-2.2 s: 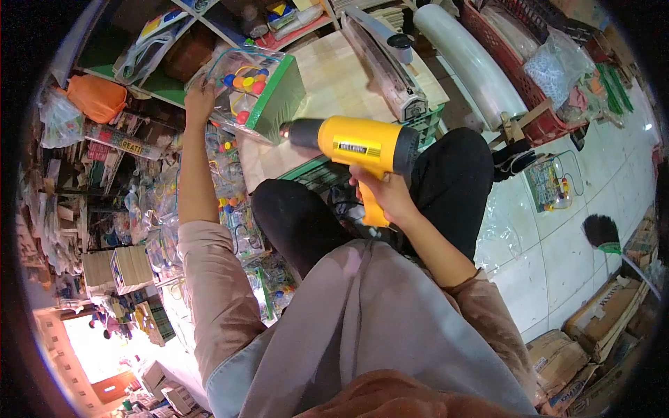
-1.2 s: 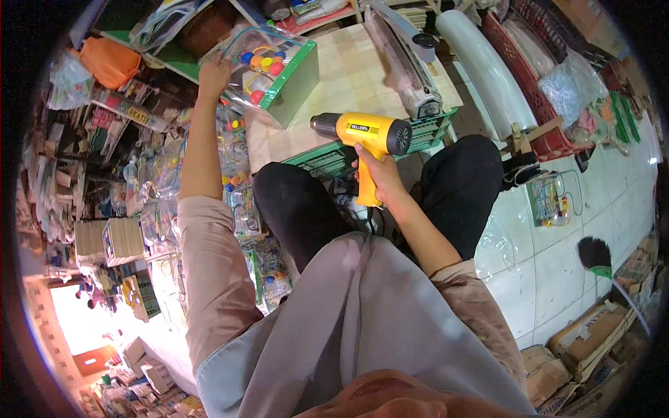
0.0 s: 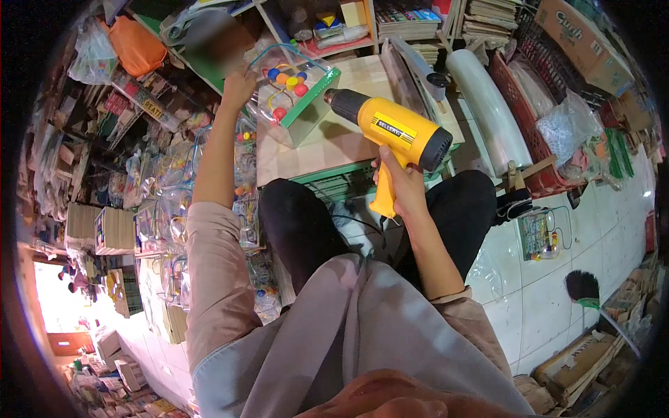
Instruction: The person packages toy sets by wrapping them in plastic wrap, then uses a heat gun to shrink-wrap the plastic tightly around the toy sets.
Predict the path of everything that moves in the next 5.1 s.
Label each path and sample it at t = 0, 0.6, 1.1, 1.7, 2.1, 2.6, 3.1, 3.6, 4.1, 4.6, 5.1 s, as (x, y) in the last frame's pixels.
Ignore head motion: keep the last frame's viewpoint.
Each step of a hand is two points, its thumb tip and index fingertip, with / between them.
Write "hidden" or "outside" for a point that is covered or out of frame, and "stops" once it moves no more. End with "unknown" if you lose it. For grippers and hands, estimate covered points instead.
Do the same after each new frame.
plastic-wrapped bead maze toy: (293, 94) (290, 93) (298, 93) (304, 106) (306, 104) (306, 104) (307, 104) (312, 103) (304, 100) (310, 94) (312, 92)
yellow heat gun: (394, 130) (401, 120) (407, 145) (411, 157) (406, 184) (417, 177) (424, 188) (438, 137) (432, 164) (442, 157) (456, 183)
left hand: (254, 70)/(250, 60) (251, 70)/(249, 62) (263, 65)/(262, 58) (271, 93)/(271, 85) (274, 112)/(266, 96) (292, 92)/(249, 109) (304, 96)/(255, 101) (287, 101)/(253, 89) (269, 96)/(258, 76) (336, 75)/(304, 58) (331, 90)/(304, 65)
right hand: (381, 150)/(383, 148) (391, 133)/(391, 134) (395, 160)/(398, 156) (402, 173)/(405, 168) (397, 203)/(400, 199) (403, 204)/(406, 197) (411, 209)/(415, 204) (426, 163)/(428, 156) (421, 182)/(425, 176) (430, 178)/(433, 173) (441, 200)/(441, 196)

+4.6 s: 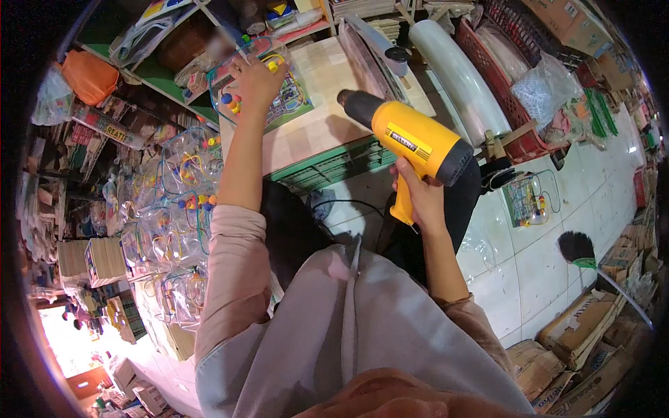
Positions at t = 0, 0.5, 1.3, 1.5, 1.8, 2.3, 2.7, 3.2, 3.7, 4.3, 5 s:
plastic-wrapped bead maze toy: (267, 89) (269, 86) (256, 95) (255, 97) stops
yellow heat gun: (411, 137) (429, 162) (405, 128) (394, 138) (389, 145) (318, 109) stops
thin metal needle: hidden hidden hidden hidden hidden hidden hidden hidden hidden (253, 154) (277, 171)
left hand: (289, 66)/(254, 53) (286, 82)/(255, 60) (227, 120)/(220, 115) (226, 123)/(220, 119) (218, 126)/(212, 121) (208, 114)/(196, 111) (197, 126)/(191, 122) (190, 130)/(185, 125) (190, 129)/(193, 121) (222, 128)/(220, 126) (230, 126)/(227, 126)
right hand: (400, 161)/(402, 155) (415, 184)/(415, 178) (389, 154)/(391, 144) (380, 161)/(383, 153) (372, 171)/(376, 162) (332, 133)/(335, 115) (334, 127)/(333, 97) outside outside (271, 153)/(274, 152) (293, 172)/(290, 170)

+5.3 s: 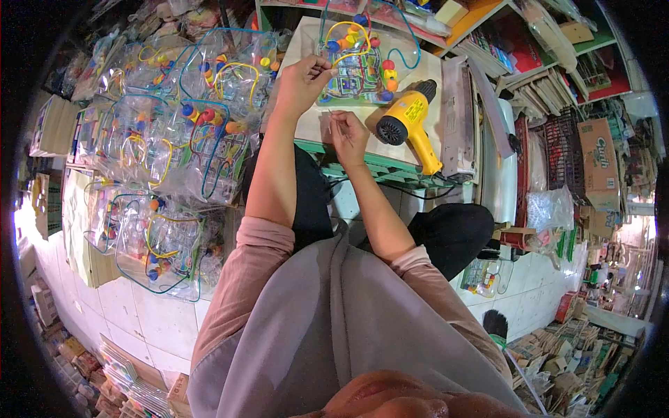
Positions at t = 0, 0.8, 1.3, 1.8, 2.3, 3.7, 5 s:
plastic-wrapped bead maze toy: (361, 61) (361, 60) (361, 58) (341, 57) (341, 52) (337, 55) (336, 55)
thin metal needle: (332, 117) (330, 112) (330, 111) (359, 143) (349, 130) (373, 148) (329, 122)
left hand: (334, 73)/(328, 69) (333, 73)/(328, 69) (329, 70)/(325, 65) (292, 42)/(280, 35) (383, 76)/(374, 45) (298, 52)/(317, 34) (314, 40)/(291, 22)
right hand: (333, 119)/(335, 119) (325, 111)/(329, 110) (326, 113)/(330, 111) (352, 125)/(355, 121) (346, 122)/(349, 120) (374, 154)/(374, 147) (410, 151)/(428, 131)

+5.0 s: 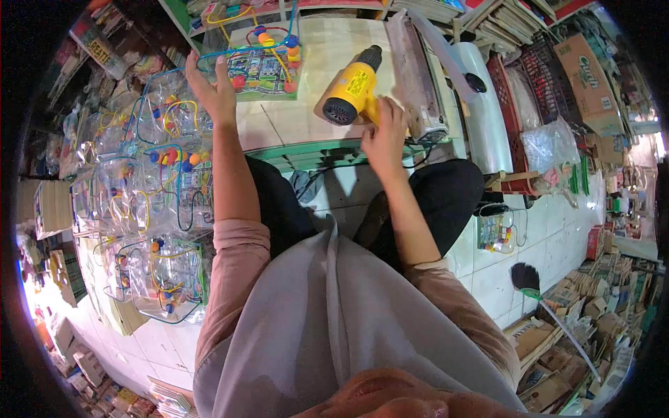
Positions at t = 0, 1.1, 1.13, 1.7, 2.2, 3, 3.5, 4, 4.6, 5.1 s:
plastic-wrapped bead maze toy: (256, 61) (263, 57) (264, 56) (262, 56) (259, 57) (288, 51) (289, 51) (288, 51) (289, 52) (277, 53)
yellow heat gun: (353, 88) (388, 138) (388, 138) (387, 147) (411, 160) (397, 163) (366, 169) (374, 169) (376, 175) (379, 96)
left hand: (223, 59)/(198, 52) (227, 65)/(193, 64) (227, 65)/(193, 64) (225, 65)/(194, 64) (221, 66)/(194, 67) (253, 67)/(227, 62) (230, 69)/(239, 65) (234, 68)/(236, 63) (235, 68)/(238, 63) (247, 66)/(237, 58)
right hand: (363, 126)/(373, 100) (372, 168)/(376, 162) (372, 167)/(376, 162) (372, 173)/(373, 169) (400, 186)/(396, 179) (385, 190)/(385, 181) (352, 205)/(358, 187) (355, 207)/(361, 191) (360, 207)/(365, 199) (363, 144)/(374, 127)

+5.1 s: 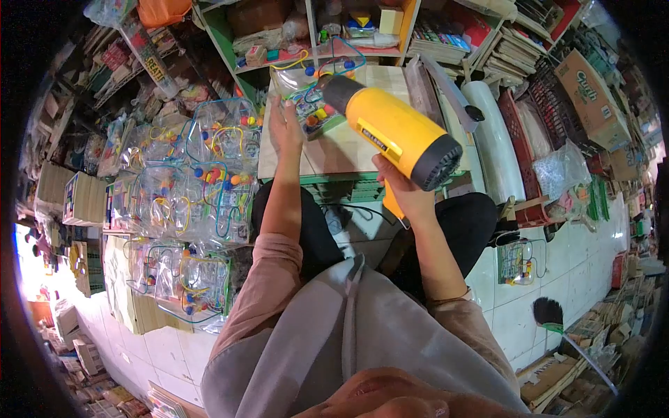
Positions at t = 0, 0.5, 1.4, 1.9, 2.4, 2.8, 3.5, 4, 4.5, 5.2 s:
plastic-wrapped bead maze toy: (311, 94) (330, 91) (334, 97) (337, 99) (339, 85) (336, 87) (333, 83) (335, 83) (332, 86) (321, 85)
yellow heat gun: (392, 129) (450, 166) (474, 199) (453, 210) (449, 202) (446, 207) (437, 185) (436, 178) (458, 163) (457, 162)
left hand: (287, 103)/(279, 96) (333, 87)/(327, 65) (355, 67)/(360, 63) (350, 68)/(355, 64) (336, 80)/(348, 71) (365, 64)/(353, 42) (301, 71)/(324, 63) (340, 62)/(280, 69) (312, 73)/(277, 59) (287, 69)/(275, 61)
right hand: (377, 163)/(386, 150) (435, 190)/(438, 180) (464, 216)/(461, 210) (450, 230)/(446, 223) (444, 225)/(443, 214) (438, 226)/(440, 215) (429, 200)/(431, 194) (428, 200)/(429, 192) (449, 183)/(451, 176) (449, 180)/(449, 173)

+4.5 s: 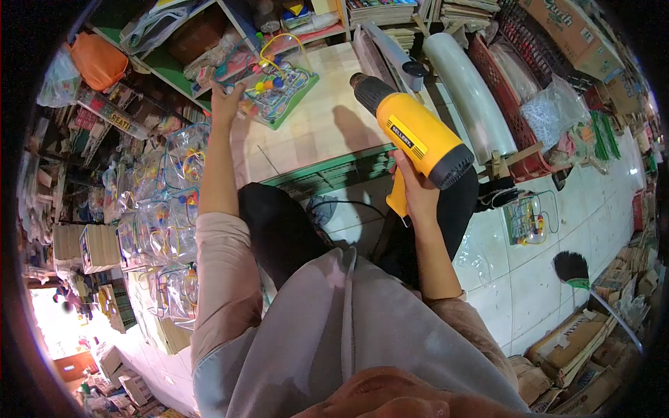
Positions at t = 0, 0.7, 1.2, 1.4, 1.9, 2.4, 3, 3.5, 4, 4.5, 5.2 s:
plastic-wrapped bead maze toy: (274, 86) (265, 87) (263, 87) (258, 89) (256, 89) (256, 89) (257, 90) (251, 98) (248, 185) (271, 184) (227, 159)
yellow heat gun: (415, 129) (412, 128) (399, 144) (373, 138) (333, 111) (340, 108) stops
thin metal needle: (269, 160) (269, 160) (269, 160) (269, 160) (269, 160) (269, 160) (261, 148) (343, 123) hidden hidden (344, 147)
left hand: (246, 82)/(215, 79) (225, 86)/(216, 81) (222, 88)/(214, 82) (216, 89)/(210, 87) (221, 111)/(216, 108) (207, 109)/(205, 106) (219, 97)/(215, 98) (212, 69)/(207, 71) (166, 163)/(164, 161) (228, 213)/(242, 198) (196, 201)/(210, 180)
right hand: (397, 156)/(400, 146) (394, 153)/(396, 144) (384, 166)/(387, 157) (370, 169)/(375, 148) (346, 133)/(347, 106) (283, 148)/(285, 143) (278, 157)/(272, 150) (341, 123)/(340, 119) (385, 143)/(378, 150) (345, 152)/(337, 163) (362, 118)/(350, 119)

